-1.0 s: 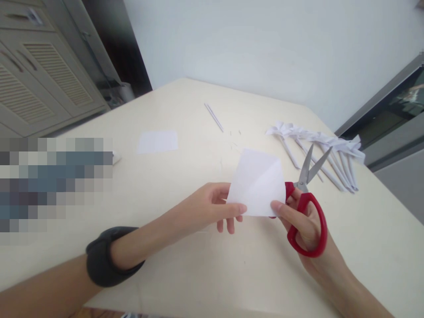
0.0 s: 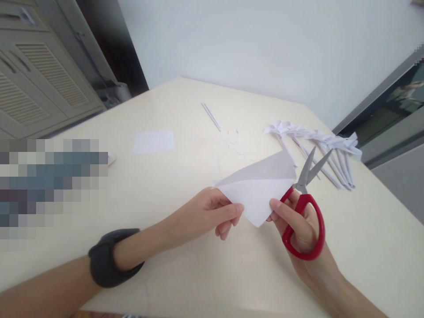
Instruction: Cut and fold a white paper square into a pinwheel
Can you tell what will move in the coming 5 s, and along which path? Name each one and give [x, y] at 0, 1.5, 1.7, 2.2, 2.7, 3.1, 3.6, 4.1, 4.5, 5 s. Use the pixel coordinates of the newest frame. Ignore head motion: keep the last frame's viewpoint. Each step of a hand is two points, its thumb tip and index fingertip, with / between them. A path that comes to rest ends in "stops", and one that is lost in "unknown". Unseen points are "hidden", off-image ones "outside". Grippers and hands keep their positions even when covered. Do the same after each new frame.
white creased paper square with slits: [257, 184] [232, 151] [233, 152] [233, 153] [234, 154] [233, 152] [229, 150] [232, 153] [234, 154] [239, 155]
red-handled scissors: [302, 196] [254, 224] [255, 224] [255, 225] [254, 226] [254, 225] [258, 224] [257, 223] [255, 225] [250, 226]
left hand: [244, 209]/[231, 232] [223, 182]/[208, 212] [225, 183]/[212, 215] [225, 184]/[211, 216] [225, 183]/[211, 217] [224, 184]/[207, 215] [222, 184]/[210, 215] [223, 184]/[207, 214] stops
right hand: [272, 200]/[275, 210] [266, 227]/[243, 254] [266, 224]/[242, 254] [265, 222]/[243, 252] [260, 225]/[242, 253] [263, 224]/[242, 252] [263, 221]/[249, 250] [264, 219]/[244, 255] [263, 220]/[241, 256] [256, 223]/[240, 251]

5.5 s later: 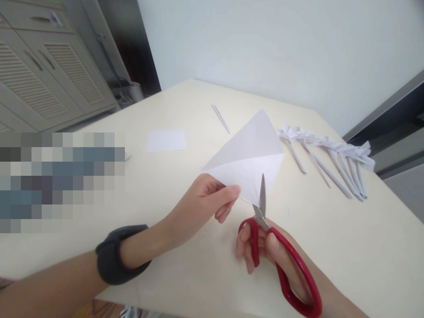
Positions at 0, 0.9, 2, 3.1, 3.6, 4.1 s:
white creased paper square with slits: [250, 160] [255, 164] [258, 168] stops
left hand: [240, 187]/[219, 217] [239, 192]/[222, 221] [240, 195]/[223, 224] [242, 197]/[223, 225] stops
right hand: [269, 229]/[248, 252] [282, 229]/[248, 245] [278, 227]/[253, 253] [267, 229]/[250, 255] [268, 226]/[246, 251] [269, 226]/[243, 252]

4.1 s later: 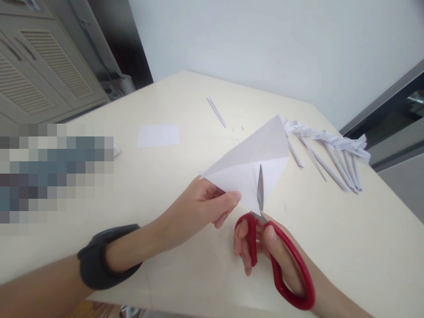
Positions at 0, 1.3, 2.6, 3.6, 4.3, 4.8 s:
white creased paper square with slits: [255, 163] [258, 169] [258, 177] stops
left hand: [238, 194]/[217, 223] [238, 199]/[217, 227] [238, 206]/[220, 232] [240, 207]/[225, 233] [239, 208]/[224, 234] [239, 208]/[221, 234]
right hand: [264, 222]/[238, 248] [263, 224]/[244, 250] [265, 223]/[240, 246] [262, 222]/[238, 240] [263, 225]/[250, 251] [262, 226]/[247, 250]

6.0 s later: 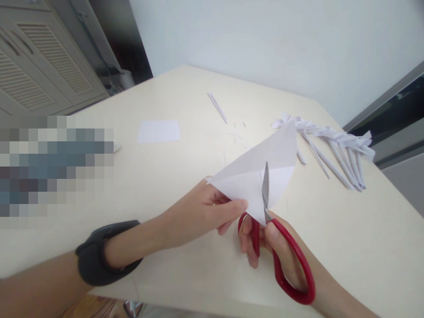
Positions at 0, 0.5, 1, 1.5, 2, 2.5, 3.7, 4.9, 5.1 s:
white creased paper square with slits: [259, 172] [259, 172] [259, 172] [258, 172] [248, 176] [250, 181] stops
red-handled scissors: [270, 221] [269, 221] [269, 221] [269, 221] [264, 228] stops
left hand: [241, 205]/[223, 231] [242, 205]/[225, 231] [242, 205]/[225, 232] [242, 205]/[227, 232] [244, 196]/[222, 221] [245, 200]/[223, 225] [247, 200]/[223, 226] stops
right hand: [262, 223]/[249, 248] [262, 221]/[250, 249] [261, 221]/[246, 246] [263, 223]/[249, 249] [253, 230]/[241, 246] [258, 228]/[238, 248] [257, 227]/[239, 248] [256, 226]/[243, 255] [257, 226]/[241, 252]

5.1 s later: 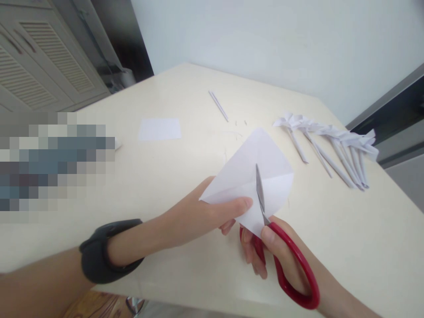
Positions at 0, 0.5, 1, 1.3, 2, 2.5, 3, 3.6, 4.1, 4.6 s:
white creased paper square with slits: [252, 180] [253, 181] [253, 180] [253, 180] [255, 184] [255, 185] [248, 168] [244, 179] [235, 175] [239, 192]
red-handled scissors: [268, 224] [268, 223] [267, 224] [268, 223] [268, 224] [268, 223] [269, 225] [294, 194] [293, 200] [294, 194]
left hand: [252, 201]/[227, 225] [253, 202]/[228, 225] [253, 204]/[230, 226] [252, 202]/[227, 227] [250, 204]/[227, 230] [252, 205]/[226, 230] [245, 185]/[221, 213] [241, 191]/[251, 188] [232, 173]/[240, 166] unknown
right hand: [259, 224]/[243, 250] [259, 223]/[238, 241] [257, 225]/[236, 243] [258, 224]/[235, 238] [262, 221]/[242, 248] [261, 223]/[237, 240] [262, 227]/[245, 249] [286, 191]/[278, 226] [265, 212]/[273, 220] [270, 208]/[274, 207]

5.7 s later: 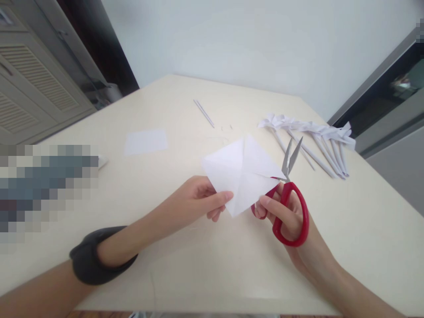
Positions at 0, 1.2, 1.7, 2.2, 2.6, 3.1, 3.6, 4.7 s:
white creased paper square with slits: [242, 174] [229, 149] [226, 143] [227, 143] [221, 148] [219, 153] [216, 154] [225, 146]
red-handled scissors: [286, 186] [248, 217] [247, 218] [247, 218] [245, 218] stops
left hand: [234, 195]/[220, 215] [224, 182]/[215, 213] [219, 181]/[208, 212] [222, 179]/[209, 214] [220, 182]/[206, 219] [225, 191]/[212, 220] [224, 190]/[213, 221] [227, 191]/[210, 223]
right hand: [262, 197]/[268, 208] [249, 225]/[231, 242] [245, 222]/[231, 246] [249, 218]/[229, 245] [246, 219]/[228, 248] [246, 222]/[238, 250] [250, 220]/[235, 247] [240, 223]/[223, 245]

